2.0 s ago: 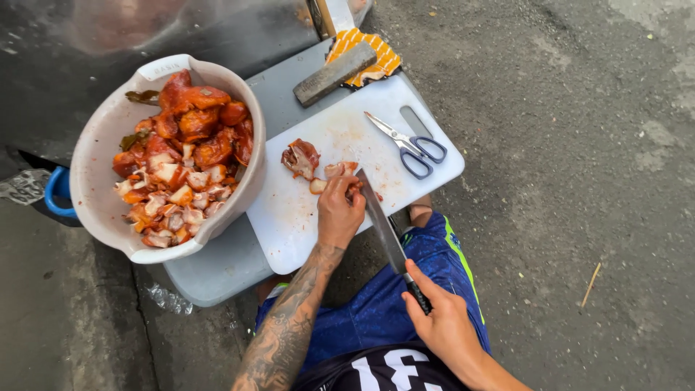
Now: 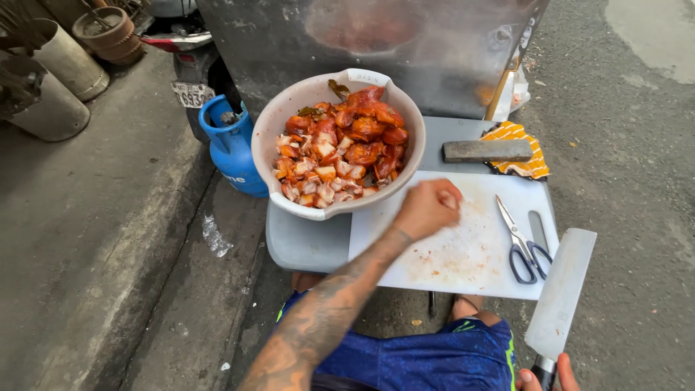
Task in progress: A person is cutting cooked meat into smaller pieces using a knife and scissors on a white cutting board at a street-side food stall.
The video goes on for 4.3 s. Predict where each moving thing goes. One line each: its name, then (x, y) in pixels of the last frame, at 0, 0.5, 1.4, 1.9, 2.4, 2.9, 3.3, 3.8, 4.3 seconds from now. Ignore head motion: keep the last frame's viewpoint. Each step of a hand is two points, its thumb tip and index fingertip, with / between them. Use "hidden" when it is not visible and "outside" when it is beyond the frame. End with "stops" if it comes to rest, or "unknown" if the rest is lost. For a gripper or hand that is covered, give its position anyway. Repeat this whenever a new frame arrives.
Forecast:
large knife with black handle: hidden hidden (545, 264) (531, 314) (499, 292) (467, 284) (476, 298) (458, 272) (452, 261)
large chunk of glazed meat: (433, 200) (433, 200) (445, 196) (458, 231) (444, 250) (452, 242) stops
handful of pale meat cubes: (450, 201) (343, 180) hidden hidden hidden hidden hidden hidden hidden
left hand: (452, 216)/(457, 204) (356, 195)/(343, 163) (429, 194)/(440, 189) (452, 237)/(452, 237) (436, 250)/(442, 227) (445, 250)/(439, 230) (450, 250)/(450, 235) (446, 246)/(448, 235) (437, 244)/(441, 226)

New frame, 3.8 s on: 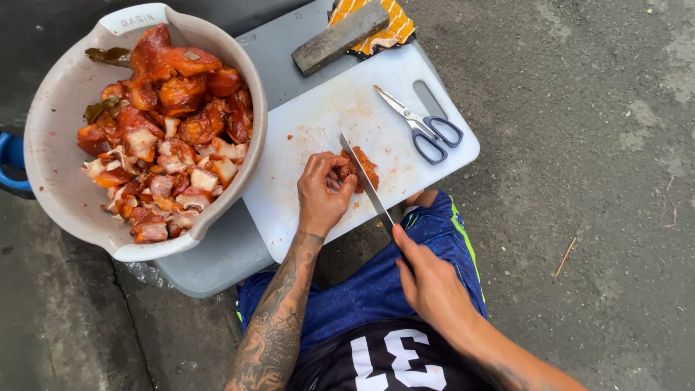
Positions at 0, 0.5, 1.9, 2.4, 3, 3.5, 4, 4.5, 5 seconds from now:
large knife with black handle: (375, 198) (364, 189) (409, 181) (408, 203) (428, 142) (425, 167) (442, 208) (423, 189) (449, 128)
large chunk of glazed meat: (356, 171) (356, 167) (332, 155) stops
strip of orange glazed meat: hidden hidden (405, 166) (407, 165) (412, 168) (417, 167) (418, 166) (411, 164) (428, 162)
left hand: (351, 176)/(346, 164) (344, 177)/(336, 157) (393, 168)/(396, 163) (395, 171)/(396, 150) (406, 177)/(410, 168) (410, 172)/(415, 165) (406, 173)/(410, 163) (396, 169)/(396, 144) (420, 166)/(427, 158)
right hand: (398, 265)/(395, 227) (384, 244)/(378, 208) (412, 239)/(419, 206) (419, 263)/(422, 230) (438, 211)/(447, 185) (439, 229)/(443, 200) (467, 270)/(461, 237) (443, 240)/(438, 209) (454, 195)/(468, 165)

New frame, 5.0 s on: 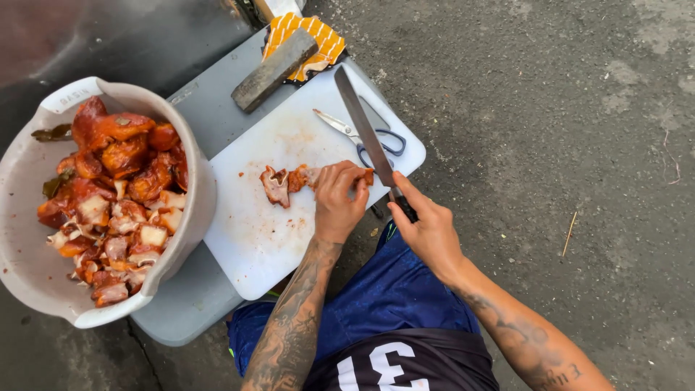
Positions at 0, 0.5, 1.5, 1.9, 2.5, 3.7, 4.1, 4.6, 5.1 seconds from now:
large knife with black handle: (371, 142) (366, 162) (371, 185) (376, 204) (368, 219) (383, 197) (390, 196) (394, 188) (403, 181)
handful of orange meat bits: (304, 177) (304, 177) (304, 177) (304, 177) (304, 177) (304, 177) (294, 172) (133, 196) hidden
left hand: (360, 181)/(363, 172) (362, 179)/(365, 174) (356, 183)/(359, 177) (351, 183)/(353, 173) (325, 184)/(327, 169) (276, 178)/(282, 176) (315, 169)/(311, 162) (157, 187)/(151, 170) (74, 221)/(75, 226)
right hand: (392, 205)/(395, 174) (394, 221)/(391, 194) (407, 234)/(400, 213) (406, 257)/(399, 230) (395, 270)/(387, 238) (405, 261)/(409, 223) (409, 258)/(417, 219) (408, 248)/(420, 208) (418, 245)/(431, 206)

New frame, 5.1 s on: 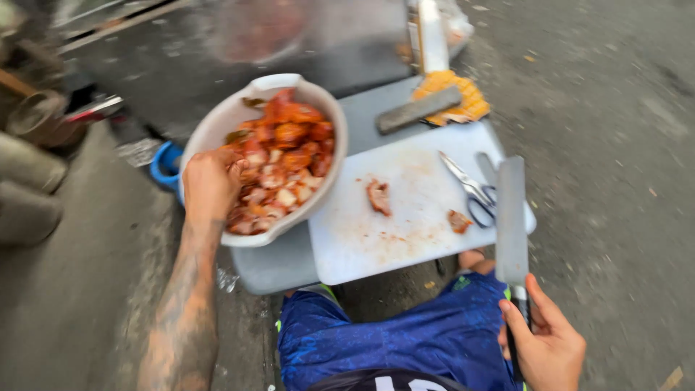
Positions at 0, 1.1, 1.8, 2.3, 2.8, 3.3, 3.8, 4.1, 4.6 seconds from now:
large knife with black handle: (513, 241) (453, 241) (461, 239) (451, 236) (438, 243) (430, 214) (435, 275) (460, 297) (492, 282)
strip of orange glazed meat: (459, 222) (423, 224) (434, 219) (420, 220) (416, 226) (415, 223) (419, 225) (418, 220) (407, 199)
left hand: (249, 165)/(247, 169) (421, 224)/(416, 219) (427, 220)/(431, 211) (419, 227)/(417, 213) (418, 225)/(420, 218) (418, 224)/(420, 218) (416, 221)/(422, 210) (408, 229)/(411, 220) (397, 204)/(398, 203)
right hand: (506, 305)/(532, 275) (453, 301)/(466, 270) (457, 297)/(472, 270) (450, 290)/(463, 261) (445, 300)/(451, 271) (434, 270)/(439, 244) (440, 329)/(447, 296) (472, 367)/(477, 328) (493, 351)/(511, 314)

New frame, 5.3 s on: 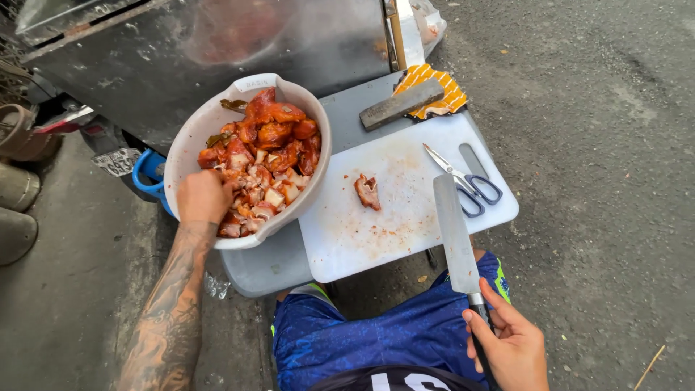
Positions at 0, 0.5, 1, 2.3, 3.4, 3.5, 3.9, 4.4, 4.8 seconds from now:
large knife with black handle: (460, 252) (455, 253) (429, 232) (418, 235) (432, 273) (441, 278) (406, 181) (421, 223) (426, 230)
large chunk of glazed meat: (367, 191) (368, 201) (378, 210) (399, 202) (398, 202) (398, 202) (403, 208) stops
left hand: (236, 185)/(217, 196) (363, 201)/(370, 198) (379, 212)/(376, 207) (390, 204)/(389, 200) (370, 199)/(374, 193) (368, 199)/(377, 191) (401, 212)/(402, 206) stops
right hand: (466, 315)/(481, 279) (458, 311)/(473, 277) (434, 289)/(447, 256) (441, 290)/(437, 259) (464, 335)/(457, 296) (475, 340)/(467, 301) (423, 240)/(424, 210) (444, 280)/(439, 250) (451, 284)/(447, 257)

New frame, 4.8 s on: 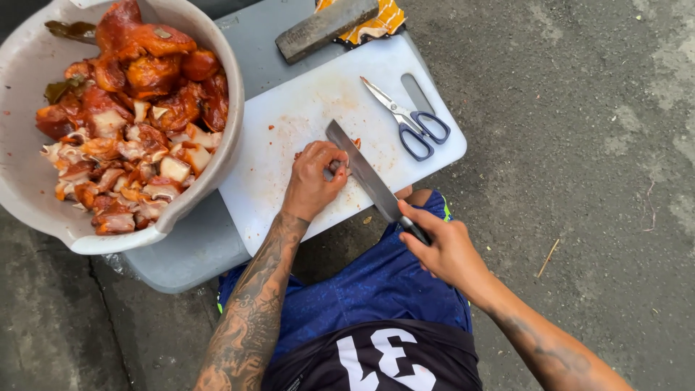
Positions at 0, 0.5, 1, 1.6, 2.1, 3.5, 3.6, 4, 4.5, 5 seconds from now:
large knife with black handle: (374, 184) (370, 195) (386, 212) (350, 130) (380, 177) (433, 181) (430, 178) (428, 180) (407, 180) (421, 176)
large chunk of glazed meat: (347, 157) (354, 158) (350, 153) (353, 162) (355, 165) (377, 159) (379, 157) (370, 154) hidden hidden
left hand: (342, 168)/(344, 161) (344, 171)/(346, 158) (319, 162)/(308, 151) (355, 167)/(354, 156) (354, 165)/(357, 157) (357, 155)/(365, 135) (372, 158)/(381, 147) (363, 152)/(363, 153) (364, 168)/(369, 164) (295, 156)/(272, 148)
right hand: (406, 239)/(399, 210) (400, 246)/(393, 217) (415, 266)/(413, 231) (381, 191)/(376, 158) (412, 237)/(405, 203) (445, 250)/(454, 215) (441, 243)/(451, 207) (431, 241)/(444, 208) (413, 245)/(425, 211) (424, 239)/(435, 204)

